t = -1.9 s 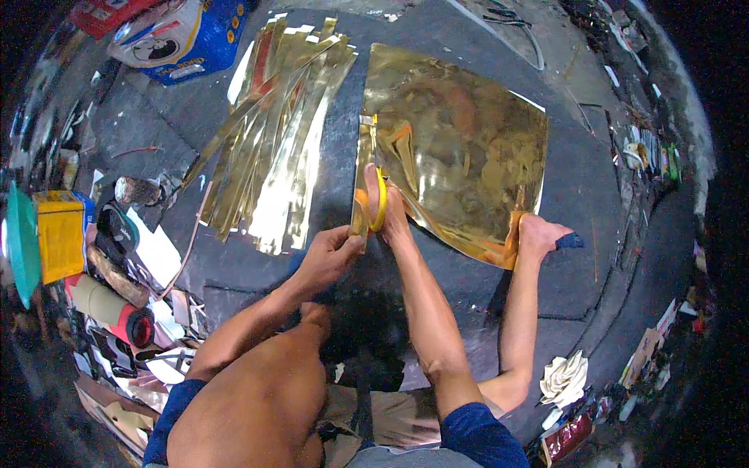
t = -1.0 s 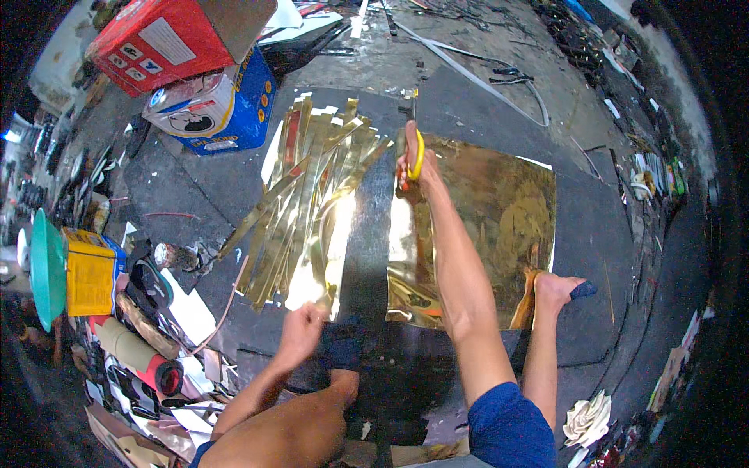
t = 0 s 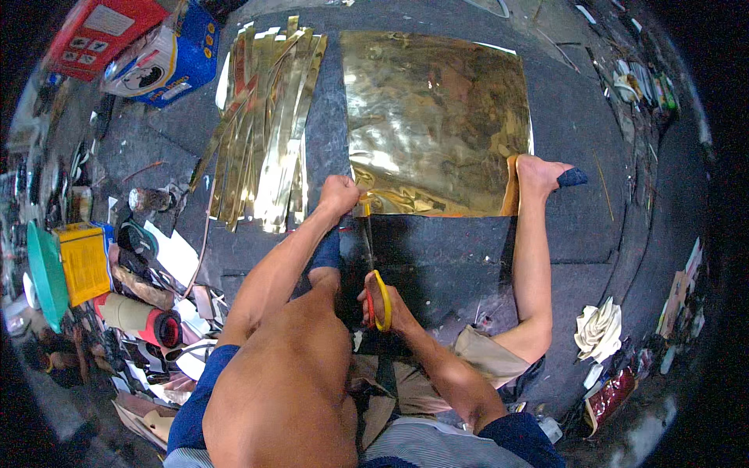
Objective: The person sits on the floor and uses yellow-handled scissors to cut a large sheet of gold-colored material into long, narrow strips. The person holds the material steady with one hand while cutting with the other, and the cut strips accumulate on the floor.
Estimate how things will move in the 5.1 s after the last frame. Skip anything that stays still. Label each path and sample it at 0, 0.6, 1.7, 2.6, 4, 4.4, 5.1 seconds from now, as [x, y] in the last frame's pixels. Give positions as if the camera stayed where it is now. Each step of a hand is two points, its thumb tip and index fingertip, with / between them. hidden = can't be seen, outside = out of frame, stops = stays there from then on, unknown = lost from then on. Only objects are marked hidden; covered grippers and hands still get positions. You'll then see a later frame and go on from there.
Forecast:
yellow and orange scissors: [373, 276] [383, 258] [380, 225] [365, 122] [427, 232] [378, 281] [374, 258]
large gold sheet: [435, 126] [440, 123] [436, 119] [433, 106] [447, 117] [438, 116] [439, 119]
gold strip: hidden hidden hidden [354, 138] [310, 117] stops
left hand: [363, 190]/[354, 199] [371, 200]/[367, 211] [371, 204]/[372, 211] [368, 210]/[368, 218] [379, 189]/[377, 193] [358, 178]/[355, 185] [359, 176]/[356, 186]
right hand: [371, 278]/[363, 300] [378, 257]/[371, 281] [378, 224]/[375, 256] [357, 114]/[359, 134] [441, 225]/[406, 253] [382, 278]/[365, 304] [375, 252]/[357, 281]

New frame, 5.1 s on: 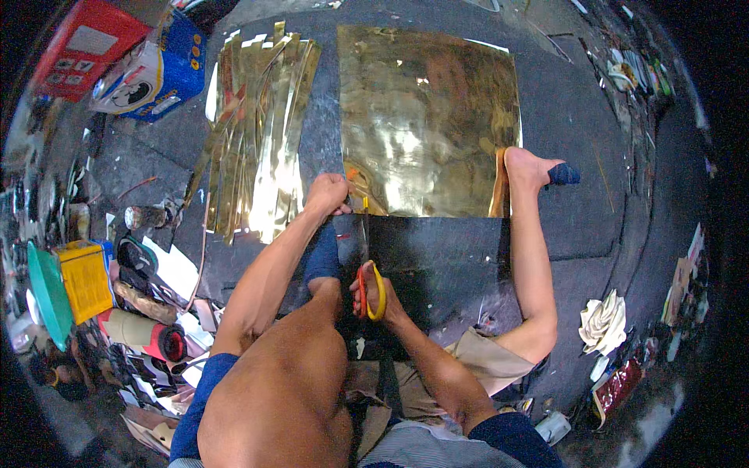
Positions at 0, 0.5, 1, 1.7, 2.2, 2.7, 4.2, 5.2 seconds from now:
yellow and orange scissors: [370, 267] [368, 251] [370, 240] [366, 215] [367, 179] [364, 147] [403, 281] [382, 258]
gold strip: hidden hidden hidden hidden [352, 155] [349, 139] [309, 133] [309, 133]
left hand: [351, 184]/[348, 194] [356, 201]/[356, 213] [359, 202]/[361, 209] [358, 199]/[363, 208] [357, 201]/[362, 209] [359, 203]/[362, 210] [364, 193]/[361, 199] [369, 205]/[364, 218]
right hand: [370, 261]/[354, 289] [363, 249]/[359, 278] [366, 241]/[362, 272] [359, 210]/[363, 244] [353, 182]/[359, 193] [350, 149]/[353, 156] [410, 274]/[391, 302] [376, 257]/[370, 278]

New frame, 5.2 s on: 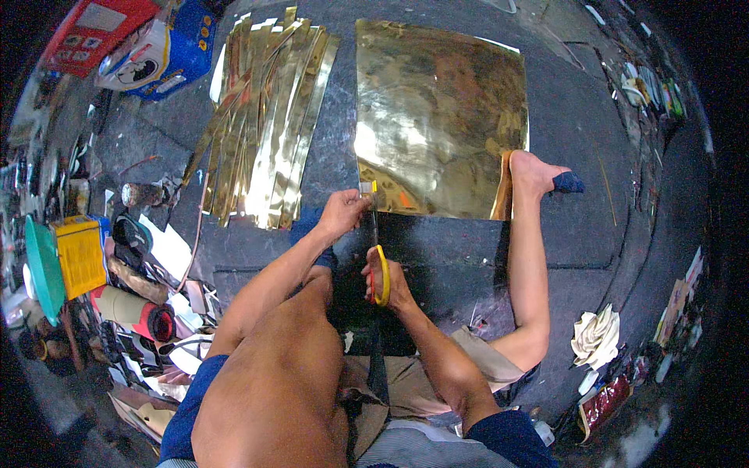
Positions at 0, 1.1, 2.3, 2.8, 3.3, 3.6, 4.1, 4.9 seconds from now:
yellow and orange scissors: [378, 250] [381, 227] [378, 138] [373, 76] [415, 79] [423, 216] [367, 275] [363, 258]
gold strip: hidden hidden [364, 135] [360, 122] [308, 111] [311, 117] hidden hidden
left hand: [368, 196]/[363, 209] [371, 202]/[372, 205] [371, 201]/[372, 207] [365, 211]/[366, 217] [309, 206]/[295, 180] [388, 193]/[377, 192] [354, 175]/[351, 181] [360, 187]/[347, 199]
right hand: [372, 250]/[365, 270] [376, 222]/[373, 255] [369, 129]/[371, 148] [366, 58]/[371, 91] [422, 63]/[408, 94] [443, 208]/[403, 240] [371, 272]/[352, 298] [361, 255]/[350, 280]

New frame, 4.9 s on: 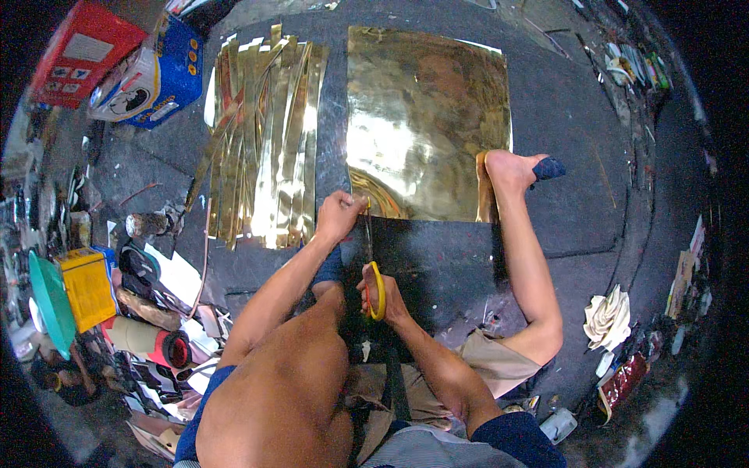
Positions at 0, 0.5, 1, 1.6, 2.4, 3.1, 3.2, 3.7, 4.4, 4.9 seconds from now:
yellow and orange scissors: [373, 268] [373, 252] [374, 244] [373, 203] [360, 98] [363, 44] [368, 43] [414, 170] [389, 288] [371, 269]
gold strip: hidden hidden hidden hidden [349, 131] [326, 121] [322, 128] [310, 133] stops
left hand: [364, 199]/[351, 212] [363, 207]/[354, 219] [363, 207]/[358, 219] [362, 205]/[364, 213] [359, 217]/[360, 227] [313, 230]/[312, 248] [305, 228]/[304, 242] [381, 197]/[375, 204] [362, 189]/[361, 194] [360, 183]/[359, 193]
right hand: [372, 266]/[362, 291] [364, 253]/[364, 285] [368, 240]/[369, 273] [364, 203]/[364, 226] [352, 80]/[361, 113] [362, 26]/[362, 61] [368, 26]/[367, 58] [441, 160]/[413, 188] [394, 287]/[375, 307] [372, 263]/[357, 291]

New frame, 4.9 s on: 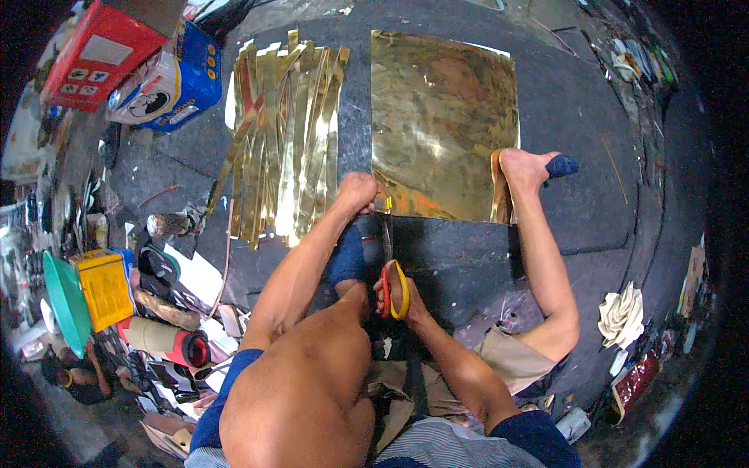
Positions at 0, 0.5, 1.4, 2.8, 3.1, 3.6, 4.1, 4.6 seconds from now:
yellow and orange scissors: [392, 267] [394, 251] [396, 228] [389, 121] [387, 76] [426, 101] [437, 282] [406, 277]
gold strip: hidden hidden hidden [376, 135] [376, 130] [328, 119] [329, 135] [329, 135]
left hand: [380, 183]/[379, 193] [381, 203]/[376, 214] [384, 206]/[383, 216] [382, 207]/[382, 219] [384, 218]/[379, 231] [327, 199]/[313, 189] [393, 193]/[393, 196] [386, 189]/[386, 196]
right hand: [393, 261]/[378, 289] [389, 248]/[384, 277] [389, 224]/[389, 259] [380, 108]/[382, 133] [380, 57]/[386, 90] [435, 86]/[422, 113] [436, 285]/[423, 296] [405, 276]/[393, 303]

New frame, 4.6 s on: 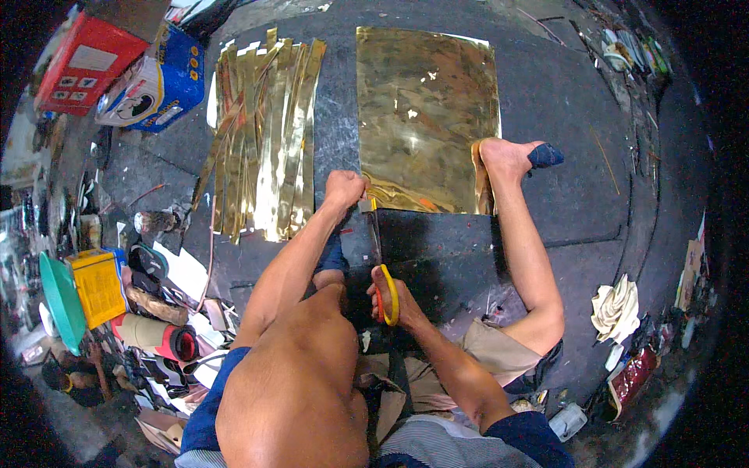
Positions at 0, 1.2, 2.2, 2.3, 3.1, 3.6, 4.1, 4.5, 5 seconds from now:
yellow and orange scissors: [383, 269] [387, 240] [381, 186] [381, 173] [369, 42] [425, 170] [382, 283] [379, 263] [386, 251]
gold strip: hidden hidden [367, 159] [366, 150] [357, 127] [319, 126] stops
left hand: [364, 182]/[364, 189] [374, 203]/[373, 211] [374, 200]/[374, 210] [374, 201]/[374, 210] [360, 230]/[360, 232] [377, 198]/[369, 198] [366, 184]/[365, 193] [365, 182]/[363, 190] [375, 191]/[369, 204]
right hand: [380, 268]/[371, 295] [380, 236]/[379, 270] [369, 188]/[373, 204] [363, 178]/[371, 184] [365, 30]/[365, 67] [432, 155]/[410, 184] [388, 279]/[369, 307] [378, 259]/[364, 288] [376, 253]/[374, 275]

